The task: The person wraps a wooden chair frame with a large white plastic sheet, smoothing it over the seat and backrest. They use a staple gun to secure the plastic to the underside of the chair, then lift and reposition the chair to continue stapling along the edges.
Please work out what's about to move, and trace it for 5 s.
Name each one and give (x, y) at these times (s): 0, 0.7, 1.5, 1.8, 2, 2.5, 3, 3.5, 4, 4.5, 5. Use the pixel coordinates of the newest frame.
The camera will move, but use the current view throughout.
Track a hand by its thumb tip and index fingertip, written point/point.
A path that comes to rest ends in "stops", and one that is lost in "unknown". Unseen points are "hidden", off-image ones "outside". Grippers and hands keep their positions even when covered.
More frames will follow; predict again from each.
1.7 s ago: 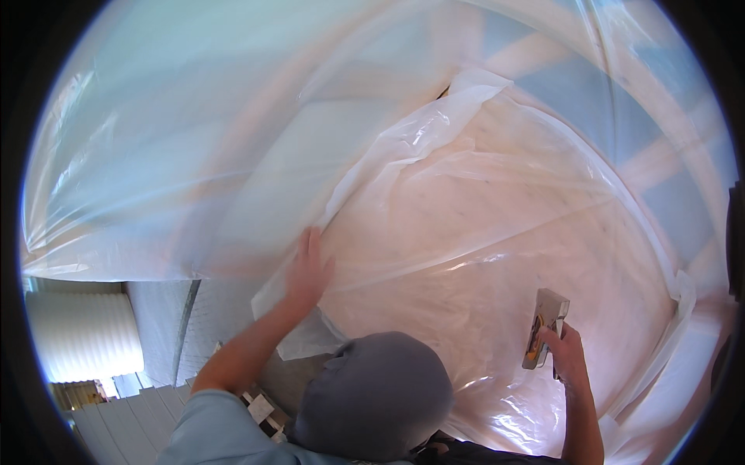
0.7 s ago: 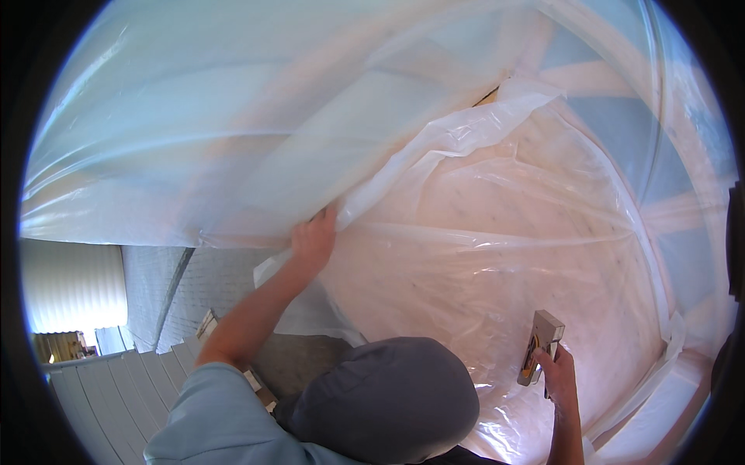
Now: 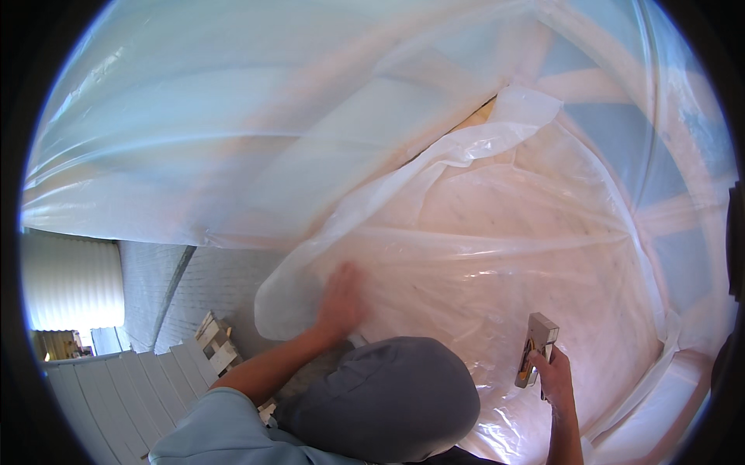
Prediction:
metal staple gun: (537, 349) (490, 321) (322, 277) (304, 272) (309, 269) (539, 326) (560, 368) (558, 358) (565, 345) (569, 348) (570, 281)
large white plastic sheet: (448, 227) (457, 225) (457, 217) (460, 219) (488, 217) (553, 215) (569, 235) (564, 236) (568, 219) (573, 217) (552, 214)
left hand: (369, 304)/(363, 270) (331, 286)/(317, 261) (310, 283)/(313, 286) (285, 266)/(291, 269) (284, 264)/(293, 268) (441, 221)/(446, 202) (494, 132)/(485, 118) (488, 95)/(484, 78) (493, 179)/(504, 159) (525, 92)/(522, 76) (502, 121)/(494, 100)
right hand: (535, 355)/(533, 354) (488, 343)/(493, 337) (324, 283)/(330, 287) (324, 282)/(328, 286) (325, 277)/(333, 279) (533, 323)/(532, 330) (564, 369)/(554, 369) (563, 355)/(550, 356) (570, 344)/(558, 345) (573, 346)/(563, 347) (574, 281)/(566, 288)

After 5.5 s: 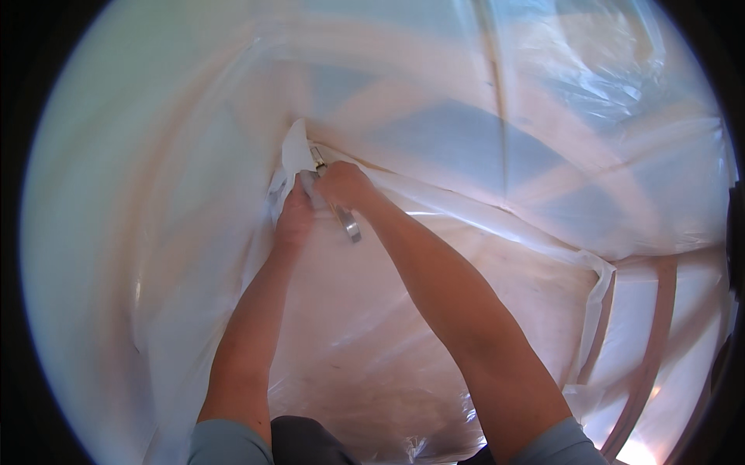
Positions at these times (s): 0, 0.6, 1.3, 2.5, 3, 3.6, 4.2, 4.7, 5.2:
metal staple gun: (329, 191) (319, 177) (509, 429) outside outside outside outside outside hidden
large white plastic sheet: (402, 238) (459, 239) (627, 380) stops
left hand: (302, 195)/(295, 172) (298, 189)/(290, 164) (380, 308)/(386, 280) (391, 359)/(398, 331) (407, 458)/(419, 438) outside unknown
right hand: (316, 185)/(332, 195) (312, 179)/(329, 188) (512, 433)/(501, 438) outside outside outside outside outside unknown

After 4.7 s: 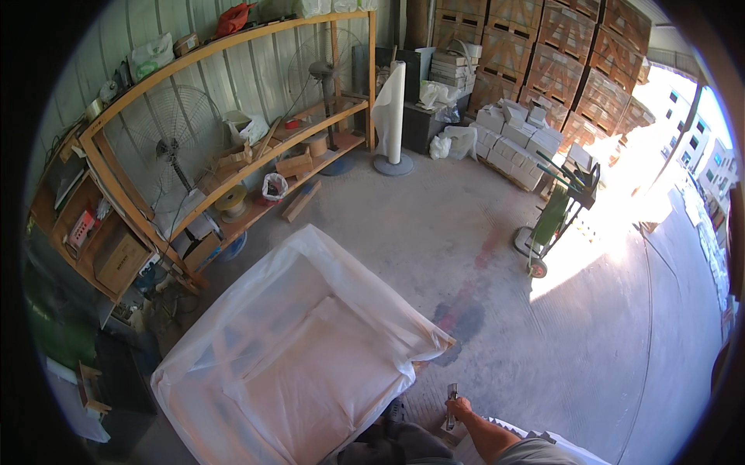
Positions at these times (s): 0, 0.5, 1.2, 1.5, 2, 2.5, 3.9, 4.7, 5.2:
metal staple gun: (452, 405) (458, 455) (470, 432) (494, 410) (503, 416) hidden (529, 313) (469, 245) (388, 229)
left hand: (345, 460)/(340, 460) outside (355, 461)/(349, 464) (378, 439)/(373, 447) (411, 352)/(408, 362) (415, 331)/(404, 346) (418, 335)/(414, 343) (430, 334)/(425, 343) (436, 331)/(427, 342)
right hand: (444, 405)/(451, 408) (451, 457)/(453, 462) (466, 432)/(467, 437) (491, 408)/(493, 417) (501, 413)/(500, 423) (508, 412)/(508, 419) (535, 325)/(538, 323) (469, 251)/(474, 253) (392, 231)/(395, 230)

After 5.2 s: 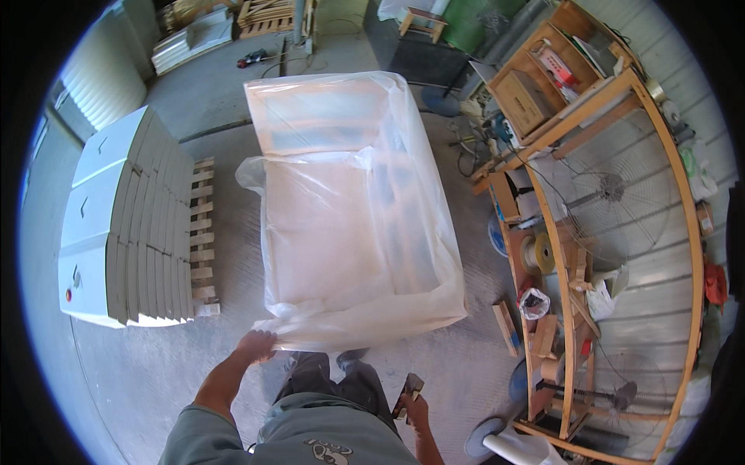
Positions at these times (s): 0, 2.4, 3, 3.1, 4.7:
metal staple gun: (409, 394) (356, 282) (344, 321) (346, 322) (294, 327)
large white plastic sheet: (349, 221) (351, 300) (340, 298) (340, 298) (327, 290)
left hand: (273, 354)/(272, 339) (232, 339)/(230, 344) (234, 330)/(230, 324) (257, 317)/(253, 308) (264, 341)/(271, 332)
right hand: (403, 396)/(403, 400) (356, 287)/(360, 286) (352, 317)/(353, 318) (355, 319)/(356, 320) (283, 322)/(294, 329)

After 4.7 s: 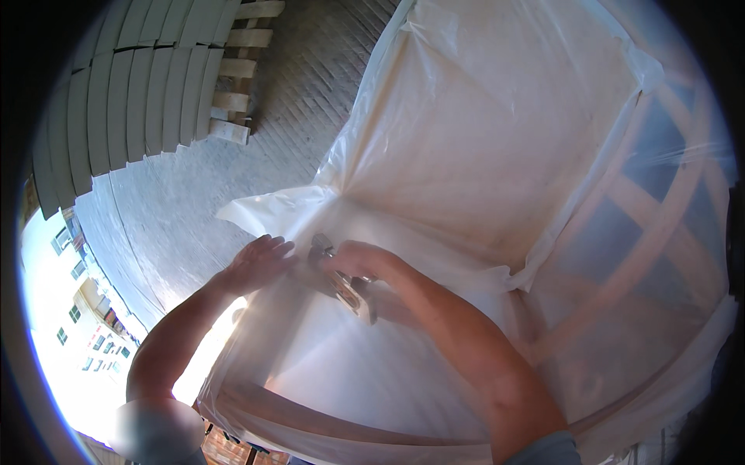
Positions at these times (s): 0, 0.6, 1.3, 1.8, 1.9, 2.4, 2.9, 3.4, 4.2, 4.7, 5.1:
metal staple gun: (341, 279) (512, 245) (548, 294) (534, 323) (532, 335) (526, 347) (527, 336) (520, 333) (466, 323) (460, 330) (484, 310)
large white plastic sheet: (448, 238) (480, 243) (502, 277) stops
left hand: (278, 267)/(296, 258) (342, 231)/(342, 217) (488, 334)/(487, 316) (512, 352)/(509, 339) (511, 354)/(509, 339) (513, 356)/(510, 341) (513, 355)/(510, 341) (477, 336)/(472, 320) (405, 327)/(408, 306) (405, 333)/(410, 311) (402, 328)/(402, 309)
right hand: (323, 266)/(341, 274) (517, 233)/(505, 240) (546, 289)/(543, 299) (531, 311)/(537, 322) (525, 323)/(532, 330) (523, 333)/(525, 337) (519, 322)/(523, 329) (517, 322)/(519, 327) (457, 317)/(468, 325) (445, 321)/(460, 329) (490, 294)/(482, 308)

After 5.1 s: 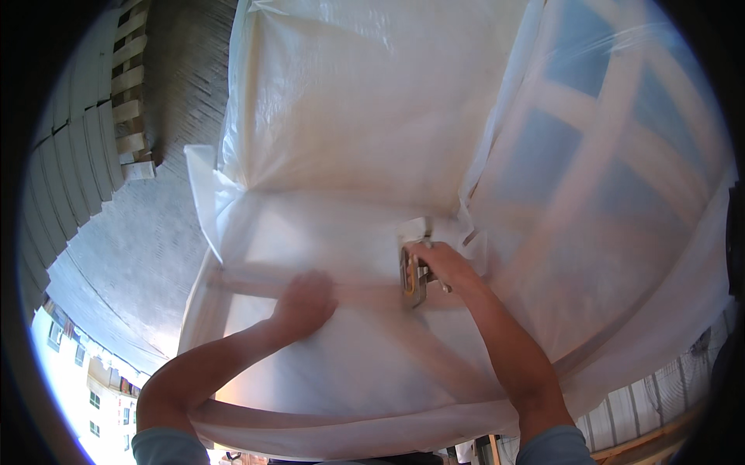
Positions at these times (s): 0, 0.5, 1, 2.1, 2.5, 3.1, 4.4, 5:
metal staple gun: (414, 263) (459, 249) (408, 309) (465, 422) (434, 381) (519, 364) hidden (664, 241)
left hand: (332, 305)/(328, 285) (353, 339)/(347, 316) (362, 421)/(352, 403) (358, 404)/(346, 398) (349, 383)/(343, 372) (478, 364)/(471, 352) (571, 328)/(562, 316) (579, 344)/(569, 335)
right hand: (414, 244)/(414, 260) (452, 259)/(461, 259) (409, 330)/(425, 315) (468, 425)/(461, 418) (427, 383)/(425, 381) (518, 360)/(519, 356) (630, 295)/(625, 297) (666, 232)/(664, 231)

